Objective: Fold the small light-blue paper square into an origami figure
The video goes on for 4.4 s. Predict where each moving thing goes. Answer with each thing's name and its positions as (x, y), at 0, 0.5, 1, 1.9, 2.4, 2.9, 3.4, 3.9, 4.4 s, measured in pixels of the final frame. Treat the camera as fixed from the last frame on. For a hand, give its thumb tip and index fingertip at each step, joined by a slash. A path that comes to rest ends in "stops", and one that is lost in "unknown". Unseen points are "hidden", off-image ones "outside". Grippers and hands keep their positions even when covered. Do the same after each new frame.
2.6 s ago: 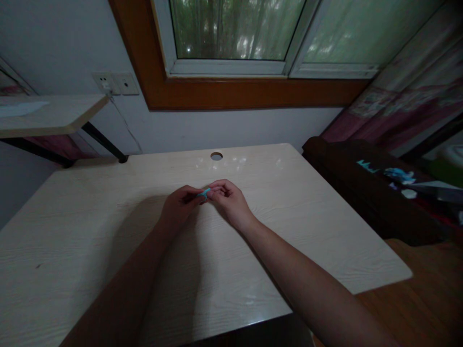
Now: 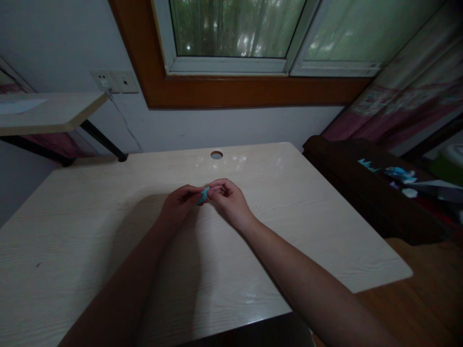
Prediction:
left hand: (203, 195)/(205, 191) (205, 198)/(204, 192) (204, 197)/(200, 191) (206, 199)/(203, 195) (206, 198)/(200, 186) stops
right hand: (209, 192)/(211, 187) (209, 193)/(211, 188) (206, 196)/(210, 188) (210, 192)/(214, 184) (207, 194)/(210, 184) (209, 194)/(210, 186) (207, 197)/(207, 195) stops

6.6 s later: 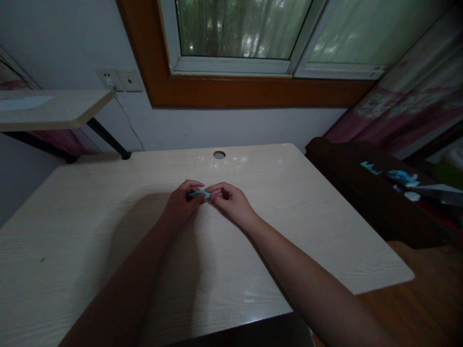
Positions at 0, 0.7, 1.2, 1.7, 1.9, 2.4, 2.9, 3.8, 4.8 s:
left hand: (205, 195)/(203, 186) (206, 196)/(201, 184) (207, 196)/(200, 181) (206, 195)/(202, 183) (206, 196)/(203, 183) (201, 189)/(201, 186) (200, 187)/(201, 183) (205, 195)/(207, 195) (202, 192)/(202, 190)

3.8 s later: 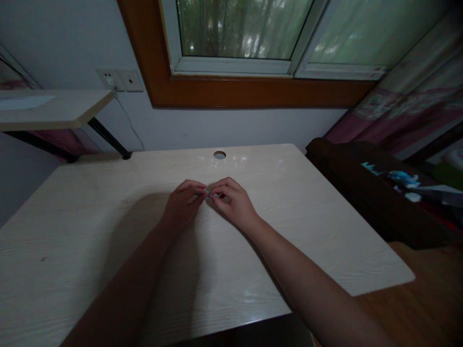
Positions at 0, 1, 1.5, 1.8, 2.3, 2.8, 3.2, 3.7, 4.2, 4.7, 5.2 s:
left hand: (206, 195)/(207, 195) (202, 192)/(202, 190) (206, 195)/(206, 194) (205, 194)/(204, 194) (197, 188)/(197, 188) (207, 197)/(209, 190) (205, 195)/(208, 192) (204, 194)/(206, 193) stops
right hand: (213, 196)/(210, 196) (213, 195)/(210, 192) (213, 195)/(210, 196) (216, 192)/(213, 195) (221, 186)/(220, 189) (218, 187)/(216, 191) (217, 188)/(216, 192) (213, 194)/(210, 193) (214, 198)/(211, 199) (218, 197)/(216, 198) (215, 197)/(213, 195)

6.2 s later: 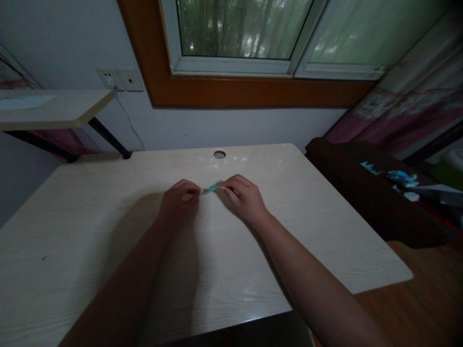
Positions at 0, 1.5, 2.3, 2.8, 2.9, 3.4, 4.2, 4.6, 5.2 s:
left hand: (199, 193)/(201, 194) (202, 191)/(192, 180) (204, 190)/(199, 184) (202, 189)/(201, 187) (202, 190)/(201, 187) (207, 193)/(204, 190) (203, 190)/(203, 190) (205, 195)/(203, 195) (206, 197)/(205, 193)
right hand: (222, 190)/(219, 190) (212, 195)/(210, 189) (218, 189)/(213, 193) (216, 194)/(214, 195) (217, 193)/(214, 194) (215, 192)/(213, 194) (213, 194)/(211, 194) (211, 194)/(209, 198) (212, 195)/(209, 199)

